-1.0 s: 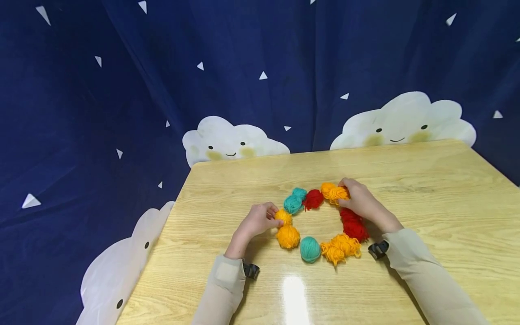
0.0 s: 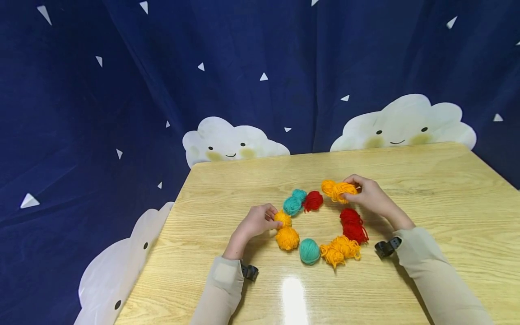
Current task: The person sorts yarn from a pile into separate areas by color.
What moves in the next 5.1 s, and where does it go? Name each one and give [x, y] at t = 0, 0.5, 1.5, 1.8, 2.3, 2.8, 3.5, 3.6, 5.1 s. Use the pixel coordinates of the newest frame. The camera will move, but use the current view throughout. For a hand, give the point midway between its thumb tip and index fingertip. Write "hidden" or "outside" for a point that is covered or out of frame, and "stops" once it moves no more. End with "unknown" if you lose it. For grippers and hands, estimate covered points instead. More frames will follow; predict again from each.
oblong orange yarn skein: [338, 190] [346, 188] [371, 185] [377, 184] [391, 183] [403, 182] [414, 184] stops
left hand: [282, 220] [282, 220] [282, 220] [282, 220] [282, 220] [282, 220] [282, 220] [282, 220] [275, 213]
right hand: [343, 191] [351, 188] [376, 185] [382, 185] [395, 184] [408, 182] [421, 184] stops

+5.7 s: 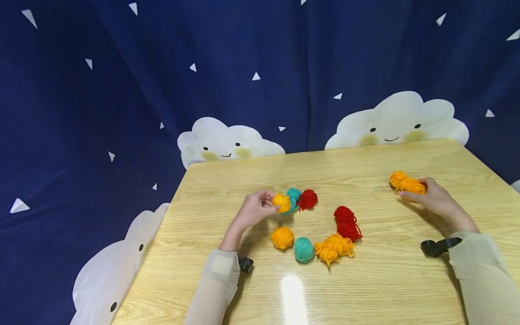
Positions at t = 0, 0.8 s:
small yellow-orange yarn ball: [281, 203] [318, 188]
left hand: [280, 204] [316, 189]

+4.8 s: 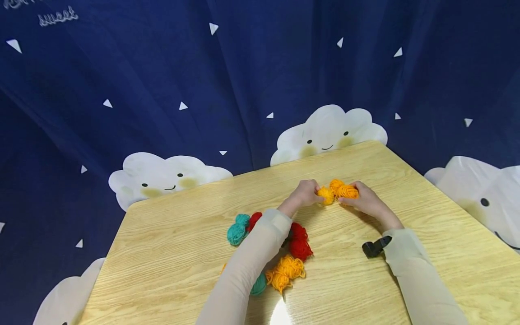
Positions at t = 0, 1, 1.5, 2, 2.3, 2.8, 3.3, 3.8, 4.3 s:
left hand: [323, 197] [310, 187] [286, 199] [243, 231] [225, 250] [227, 266] [231, 269] [230, 271] [226, 266]

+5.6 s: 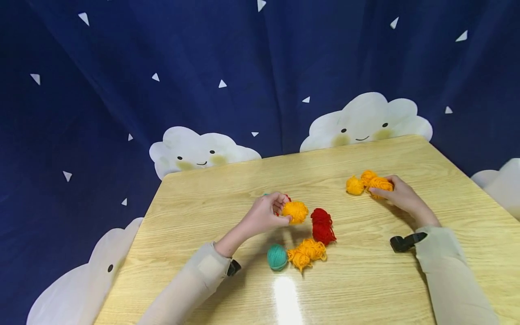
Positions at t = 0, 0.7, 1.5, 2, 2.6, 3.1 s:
round orange yarn ball: [295, 212] [338, 200] [359, 198] [363, 195] stops
left hand: [292, 212] [335, 200] [356, 198] [361, 196] [360, 197] [358, 189]

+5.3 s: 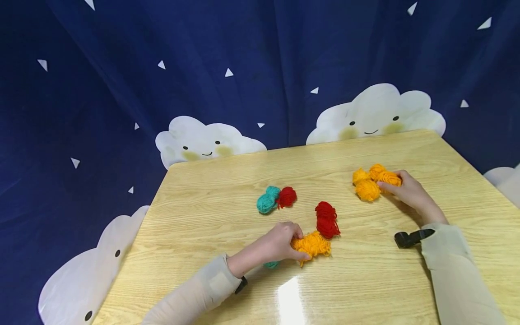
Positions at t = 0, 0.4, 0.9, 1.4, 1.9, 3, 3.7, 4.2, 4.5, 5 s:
tangled orange yarn bundle: [311, 246] [312, 246] [311, 249] [309, 240] [307, 220] [347, 186] stops
left hand: [307, 249] [304, 246] [302, 248] [300, 241] [297, 222] [337, 187] [341, 188] [342, 187] [340, 181] [315, 171]

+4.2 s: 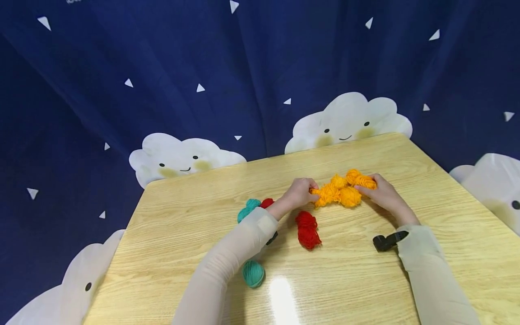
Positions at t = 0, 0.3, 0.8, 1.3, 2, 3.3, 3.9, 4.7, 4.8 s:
small red yarn ball: [267, 203] [267, 203] [267, 203] [267, 203] [269, 208] [227, 198] [195, 207] [186, 213] [186, 213]
left hand: [320, 194] [317, 188] [292, 180] [275, 195] [274, 207] [230, 194] [198, 203] [189, 209] [189, 209]

